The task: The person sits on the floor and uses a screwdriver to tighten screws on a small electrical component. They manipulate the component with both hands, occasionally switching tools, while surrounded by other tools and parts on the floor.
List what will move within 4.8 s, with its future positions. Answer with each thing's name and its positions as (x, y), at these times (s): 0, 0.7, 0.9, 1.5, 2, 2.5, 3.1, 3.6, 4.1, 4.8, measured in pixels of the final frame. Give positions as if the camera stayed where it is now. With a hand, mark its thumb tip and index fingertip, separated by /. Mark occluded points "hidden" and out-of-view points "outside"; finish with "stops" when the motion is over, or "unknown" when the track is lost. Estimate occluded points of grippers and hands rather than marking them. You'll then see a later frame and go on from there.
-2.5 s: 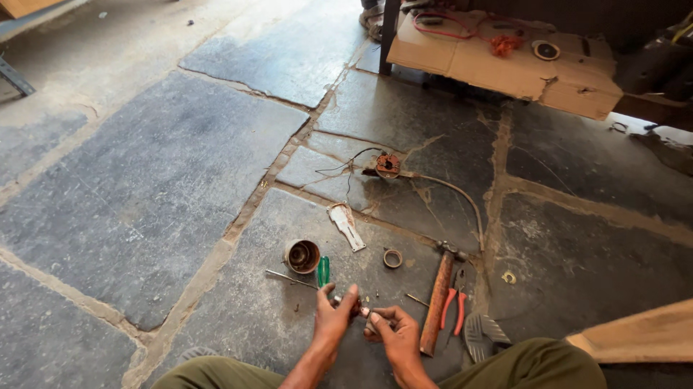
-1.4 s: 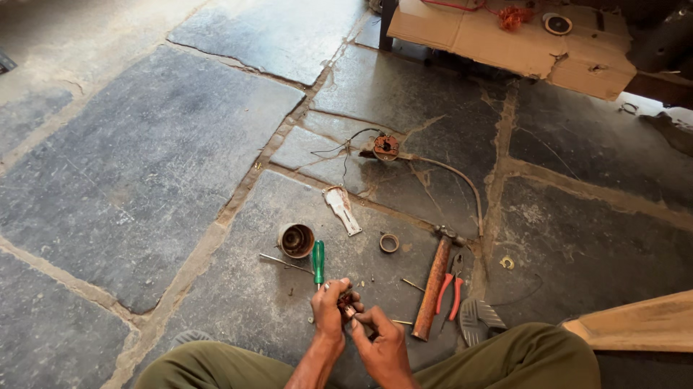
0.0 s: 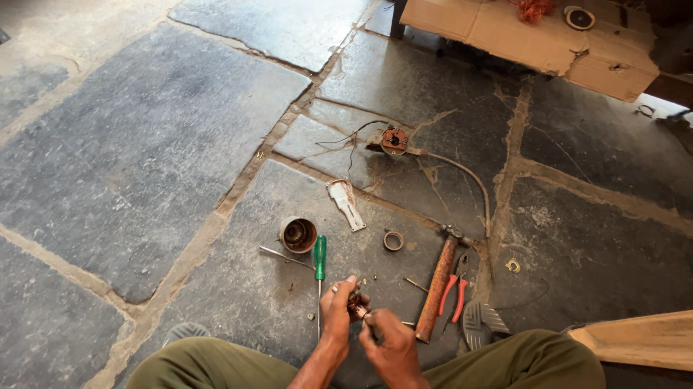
small motor armature with worm shaft: (357, 305) (361, 308) (359, 307) (350, 299) (353, 301) (316, 301) (286, 298) (306, 303) (333, 308) (362, 302)
small brown piece of sandpaper: hidden (372, 328) (372, 325) (373, 316) (373, 326) (330, 320) hidden hidden hidden (373, 324)
left hand: (351, 280)/(356, 288) (356, 281)/(359, 288) (353, 280)/(359, 290) (343, 275)/(349, 285) (347, 278)/(352, 289) (310, 274)/(318, 283) (284, 265)/(297, 276) (301, 276)/(309, 283) (330, 282)/(332, 291) (357, 278)/(361, 288)
right hand: (368, 325)/(372, 321) (371, 313)/(374, 317) (367, 325)/(374, 325) (366, 314)/(371, 305) (363, 321)/(366, 318) (328, 314)/(334, 314) (300, 304)/(307, 306) (319, 311)/(325, 312) (345, 317)/(351, 319) (373, 316)/(377, 319)

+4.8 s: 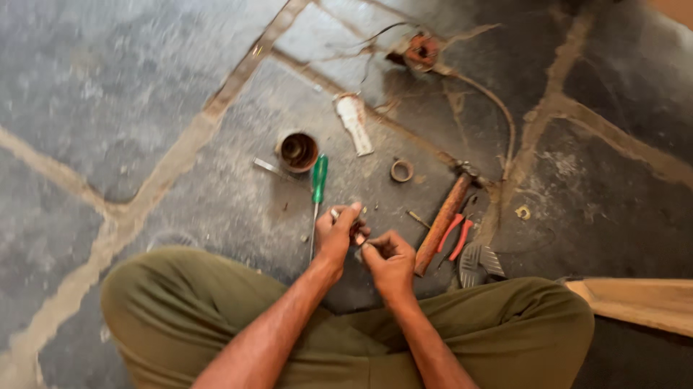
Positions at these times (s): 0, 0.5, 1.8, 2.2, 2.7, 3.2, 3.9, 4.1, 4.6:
small motor armature with worm shaft: (356, 230) (366, 229) (363, 227) (366, 227) (362, 227) (365, 225) (367, 219) (366, 215) (339, 201)
small brown piece of sandpaper: (365, 252) (382, 252) (381, 256) (384, 254) (387, 252) (390, 250) (378, 253) (378, 253) (397, 231)
left hand: (355, 206)/(357, 216) (370, 202)/(368, 211) (368, 201)/(368, 210) (371, 200)/(371, 208) (365, 197)/(365, 208) (371, 193)/(368, 205) (379, 195)/(364, 203) (383, 197)/(365, 202) (348, 169)/(336, 183)
right hand: (366, 244)/(370, 247) (377, 248)/(381, 246) (370, 248)/(376, 249) (379, 242)/(382, 245) (379, 251)/(385, 253) (396, 235)/(393, 231) (388, 238)/(386, 236) (383, 237)/(384, 234) (398, 232)/(399, 216)

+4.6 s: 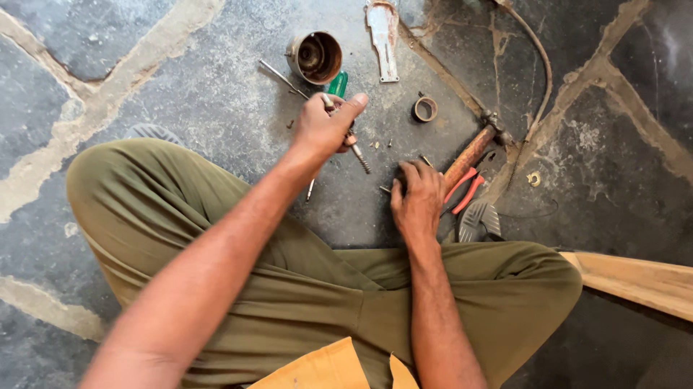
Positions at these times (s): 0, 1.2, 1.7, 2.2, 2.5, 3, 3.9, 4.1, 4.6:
small motor armature with worm shaft: (345, 132) (345, 146) (346, 156) (347, 160) stops
green-handled screwdriver: (335, 95) (383, 109) (436, 213) (391, 193) (386, 167) (373, 129) (371, 142) (375, 139) (388, 147)
left hand: (363, 97)/(345, 112) (367, 125)/(348, 129) (377, 154)/(352, 128) (367, 133)/(359, 129) (364, 123)/(354, 140) stops
right hand: (399, 178)/(403, 161) (419, 152)/(404, 165) (387, 198)/(387, 186) (357, 196)/(362, 183) (363, 190)/(366, 182) (359, 189)/(361, 185) stops

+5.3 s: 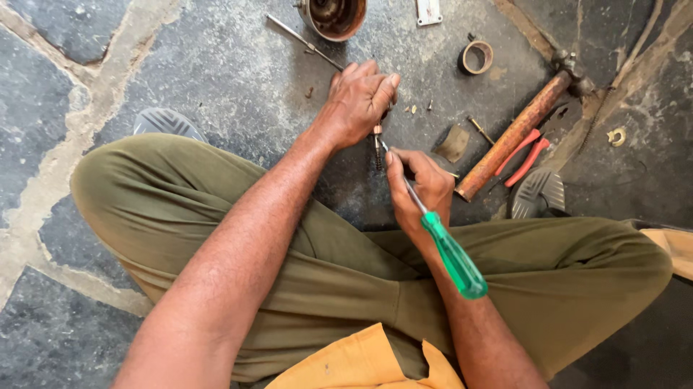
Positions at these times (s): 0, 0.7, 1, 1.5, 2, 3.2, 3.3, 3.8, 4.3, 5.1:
green-handled screwdriver: (428, 214) (412, 221) (413, 218) (408, 222) (409, 224) (420, 220) (425, 216) (416, 217) (405, 220) (397, 223)
left hand: (393, 79)/(384, 101) (393, 81)/(383, 99) (394, 80)/(385, 100) (393, 81)/(384, 100) (392, 81)/(382, 100) (377, 79)/(374, 93) stops
right hand: (391, 154)/(393, 152) (384, 159)/(387, 156) (386, 160)/(389, 157) (382, 162)/(387, 157) (381, 161)/(386, 156) (384, 163)/(387, 157) (390, 158)/(392, 153) (383, 159)/(386, 153) (378, 161)/(382, 156) (373, 161)/(378, 158)

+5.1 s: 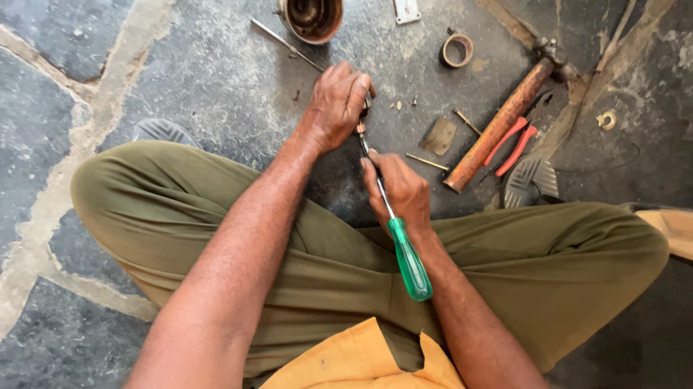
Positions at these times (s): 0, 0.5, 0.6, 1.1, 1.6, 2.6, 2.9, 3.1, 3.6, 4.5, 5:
small motor armature with worm shaft: (361, 119) (361, 119) (361, 119) (360, 119) (359, 119) (360, 118) (361, 118) (361, 118) (363, 123) (385, 136) (381, 140)
green-handled screwdriver: (394, 219) (398, 215) (398, 213) (399, 211) (397, 210) (397, 210) (397, 214) (395, 214) (393, 219) (440, 224) (422, 223)
left hand: (365, 79)/(366, 95) (365, 79)/(365, 93) (365, 79)/(365, 95) (363, 79)/(364, 95) (364, 78)/(364, 94) (365, 79)/(364, 94) (365, 78)/(364, 94) (365, 78)/(364, 93) (372, 78)/(366, 88) (413, 77)/(398, 75) (405, 81)/(393, 78)
right hand: (367, 160)/(371, 157) (368, 159)/(372, 155) (368, 158)/(372, 154) (369, 158)/(373, 153) (368, 158)/(372, 153) (368, 157)/(372, 154) (369, 158)/(373, 153) (367, 157)/(372, 152) (368, 159)/(374, 152) (405, 162)/(404, 147) (387, 163)/(393, 146)

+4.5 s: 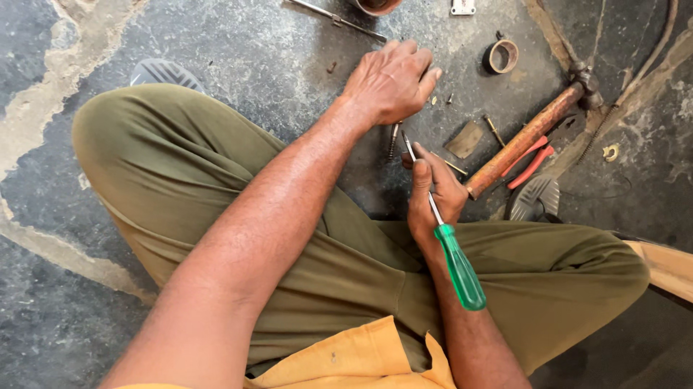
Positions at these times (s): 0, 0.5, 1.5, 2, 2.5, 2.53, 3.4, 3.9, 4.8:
small motor armature with worm shaft: (395, 128) (390, 131) (385, 131) (385, 127) (386, 125) (385, 125) (400, 102) (401, 98) (394, 105)
green-handled screwdriver: (442, 226) (423, 222) (418, 218) (415, 215) (433, 210) (434, 210) (427, 216) (428, 214) (422, 208)
left hand: (437, 72)/(420, 67) (427, 75)/(414, 70) (423, 75)/(411, 70) (426, 73)/(412, 69) (434, 93)/(409, 67) (431, 96)/(408, 66) (406, 101)/(420, 71) (411, 93)/(420, 65) (405, 101)/(415, 76)
right hand: (419, 159)/(417, 143) (399, 156)/(406, 140) (395, 157)/(402, 142) (393, 153)/(401, 139) (414, 148)/(423, 131) (415, 148)/(423, 132) (404, 153)/(410, 135) (411, 147)/(412, 129) (403, 147)/(400, 133)

